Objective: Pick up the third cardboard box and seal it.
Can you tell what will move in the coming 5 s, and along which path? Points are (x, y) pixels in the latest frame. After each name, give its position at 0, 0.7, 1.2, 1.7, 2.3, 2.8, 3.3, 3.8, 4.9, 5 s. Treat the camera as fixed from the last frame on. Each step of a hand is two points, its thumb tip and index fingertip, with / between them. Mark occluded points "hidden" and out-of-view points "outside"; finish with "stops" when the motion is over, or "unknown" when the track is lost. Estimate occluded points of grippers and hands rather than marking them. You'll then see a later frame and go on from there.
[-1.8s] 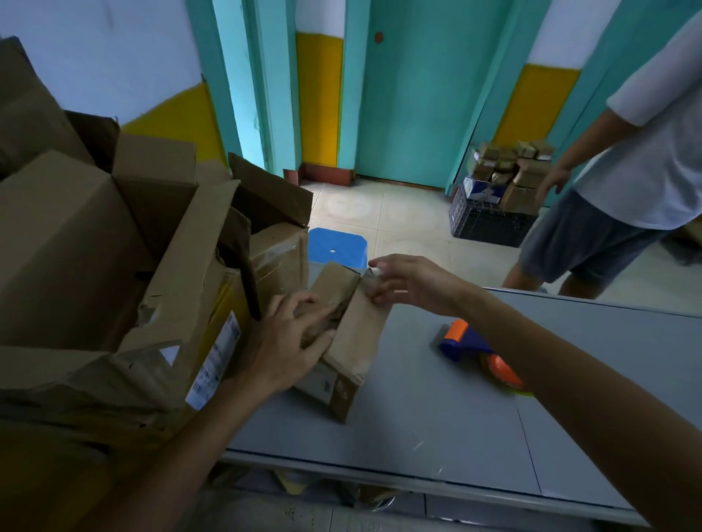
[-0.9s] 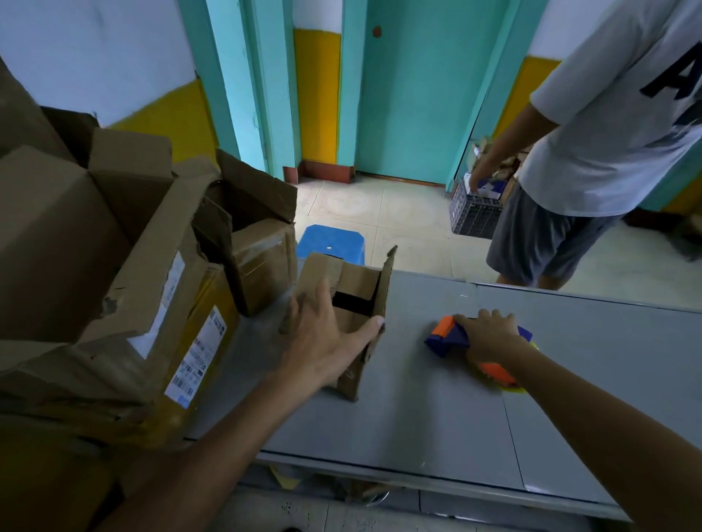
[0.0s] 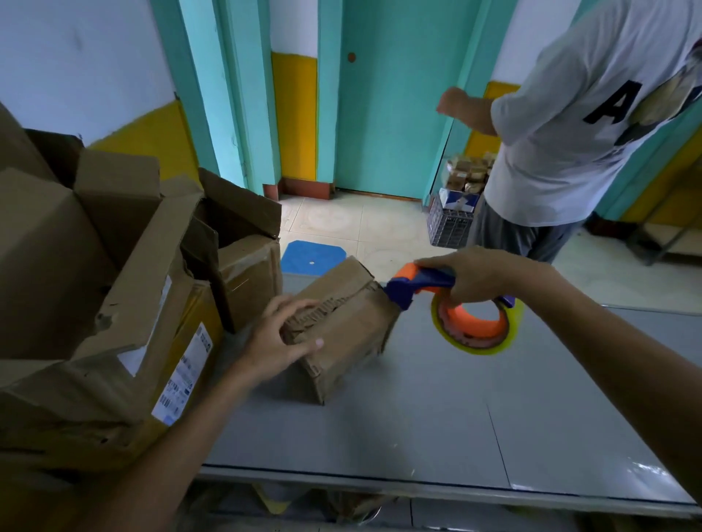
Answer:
small brown cardboard box: (342, 327) (360, 351) stops
blue and orange tape dispenser: (455, 301) (338, 259) (328, 254) (367, 271) (378, 265) (375, 260) (409, 276) (394, 292) (378, 300) (382, 299)
left hand: (329, 338)/(325, 299) (315, 290)/(324, 276) (350, 276)/(350, 267) (347, 324)/(322, 274) (314, 257)/(331, 265) (322, 267)/(326, 268) (304, 269)/(304, 276) (301, 288)/(305, 292) (351, 349)/(351, 273) (352, 365)/(356, 273)
right hand: (440, 297)/(409, 260) (345, 261)/(310, 198) (342, 258)/(312, 178) (384, 276)/(338, 212) (386, 278)/(347, 221) (388, 273)/(350, 214) (426, 296)/(384, 229) (408, 296)/(359, 254) (382, 300)/(339, 270) (382, 302)/(340, 270)

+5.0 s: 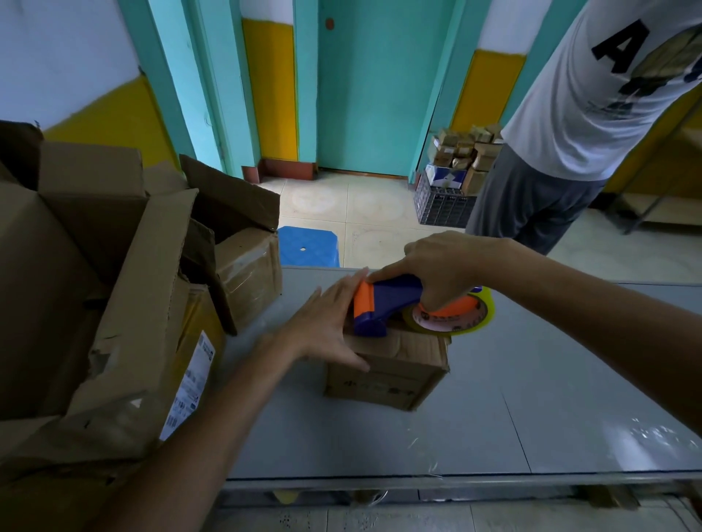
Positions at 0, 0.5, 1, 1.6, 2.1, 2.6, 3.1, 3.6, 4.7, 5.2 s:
small brown cardboard box: (386, 360) (351, 366) (345, 367) (349, 353) (348, 355) (349, 355) (347, 354) (341, 355) (339, 363) (348, 351)
blue and orange tape dispenser: (415, 304) (367, 307) (379, 303) (489, 288) (483, 290) (479, 299) (456, 336) (437, 325) (490, 319) (486, 308)
left hand: (372, 367)/(368, 267) (339, 385)/(312, 277) (329, 383)/(312, 295) (340, 391)/(349, 288) (356, 382)/(381, 290) (354, 382)/(364, 284) (356, 379)/(356, 287) (358, 376)/(357, 288) (392, 302)/(368, 297) (380, 274)/(366, 263)
right hand: (402, 300)/(354, 267) (362, 305)/(310, 265) (382, 301)/(323, 270) (488, 296)/(444, 244) (483, 296)/(438, 245) (478, 315)/(443, 259) (459, 357)/(434, 303) (437, 330)/(403, 292) (482, 320)/(450, 280) (485, 319)/(455, 263)

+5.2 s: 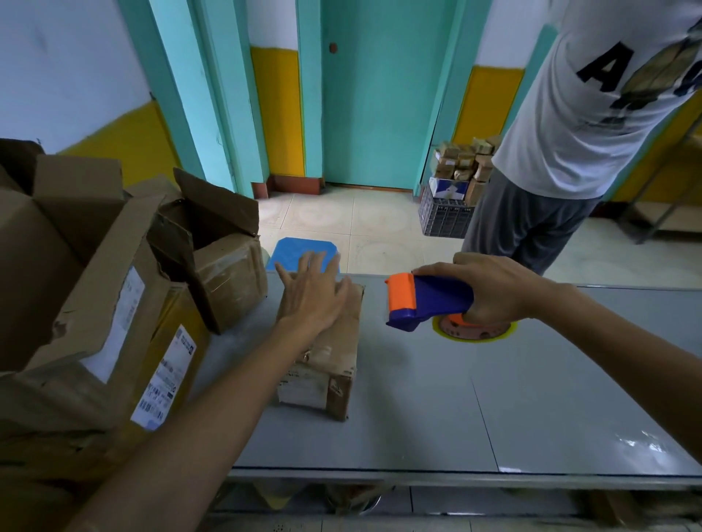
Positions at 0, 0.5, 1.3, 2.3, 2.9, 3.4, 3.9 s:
small brown cardboard box: (322, 349) (303, 359) stops
blue and orange tape dispenser: (441, 303) (383, 303) (314, 337) (365, 341) (352, 324) (320, 345) (350, 375)
left hand: (346, 273)/(337, 263) (331, 306)/(339, 302) (254, 333)/(277, 326) (307, 348)/(312, 351) (294, 320)/(303, 327) (264, 339)/(273, 350) (244, 332)/(238, 349)
right hand: (441, 314)/(412, 261) (392, 333)/(359, 256) (320, 371)/(305, 286) (372, 376)/(350, 295) (355, 362)/(338, 273) (327, 380)/(303, 292) (348, 410)/(324, 323)

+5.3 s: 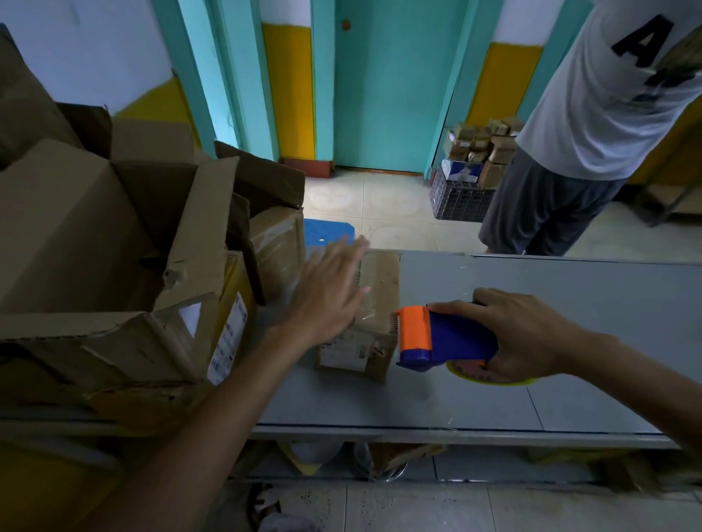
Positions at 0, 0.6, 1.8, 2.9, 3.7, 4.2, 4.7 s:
blue and orange tape dispenser: (454, 341) (499, 349) (496, 376) (519, 385) stops
left hand: (374, 278)/(365, 232) (385, 297)/(375, 254) (323, 262)/(315, 248) (368, 325)/(336, 296) (340, 324)/(334, 288) (334, 316)/(328, 306) (332, 311)/(331, 302)
right hand: (452, 367)/(425, 296) (496, 381)/(473, 315) (466, 379)/(456, 332) (377, 330)/(396, 306) (390, 333)/(397, 309) (387, 317)/(398, 313) (379, 325)/(395, 313)

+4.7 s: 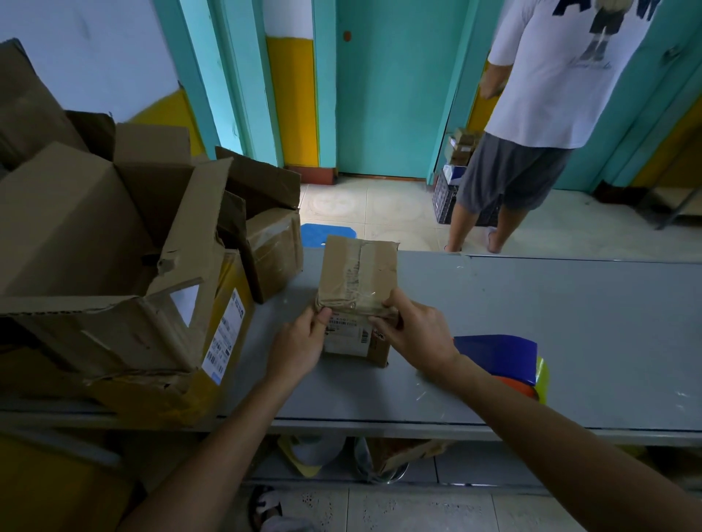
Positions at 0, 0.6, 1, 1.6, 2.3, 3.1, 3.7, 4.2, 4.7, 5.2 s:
small brown cardboard box: (356, 298) (358, 298) (351, 295) (369, 288) (373, 316) stops
blue and orange tape dispenser: (496, 364) (496, 364) (496, 364) (487, 368) (519, 315) (472, 300) (444, 316) (463, 320) (447, 316) (441, 315)
left hand: (324, 306)/(324, 298) (343, 306)/(335, 269) (314, 303)/(321, 264) (404, 308)/(377, 270) (405, 331)/(380, 277) (345, 277)/(358, 285) (350, 281)/(355, 296) (318, 291)/(322, 305) (327, 294)/(326, 313) (327, 304)/(328, 323)
right hand: (369, 318)/(384, 306) (366, 293)/(379, 246) (387, 286)/(392, 252) (470, 371)/(453, 328) (487, 334)/(458, 277) (431, 312)/(396, 236) (430, 342)/(403, 249) (465, 346)/(435, 264) (456, 333)/(422, 263) (449, 334)/(413, 267)

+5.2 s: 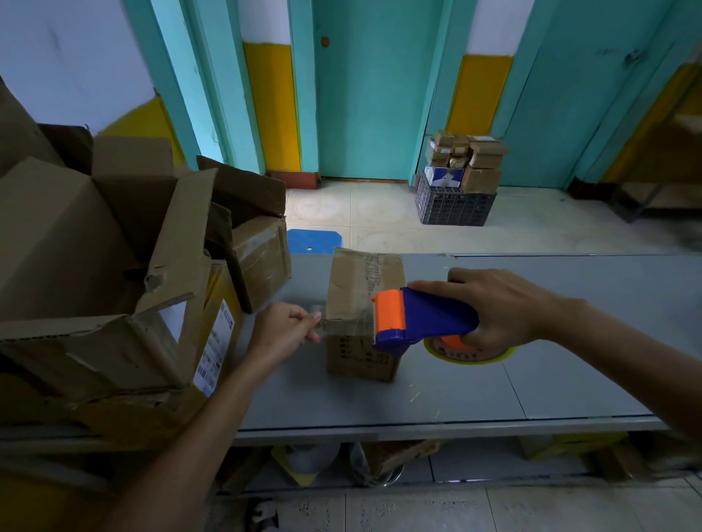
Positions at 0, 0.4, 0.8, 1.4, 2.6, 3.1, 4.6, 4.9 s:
blue and orange tape dispenser: (434, 320) (424, 323) (422, 320) (421, 315) (416, 318) (448, 320) (457, 365) (470, 365)
left hand: (318, 311)/(320, 330) (319, 309)/(296, 307) (341, 289)/(344, 255) (446, 390)/(456, 369) (354, 284)/(357, 259) (357, 284)/(354, 259) stops
right hand: (440, 336)/(402, 271) (424, 337)/(390, 271) (428, 335)/(392, 271) (426, 320)/(390, 265) (428, 342)/(389, 284) (464, 347)/(427, 286) (474, 380)/(437, 328) (486, 380)/(448, 330)

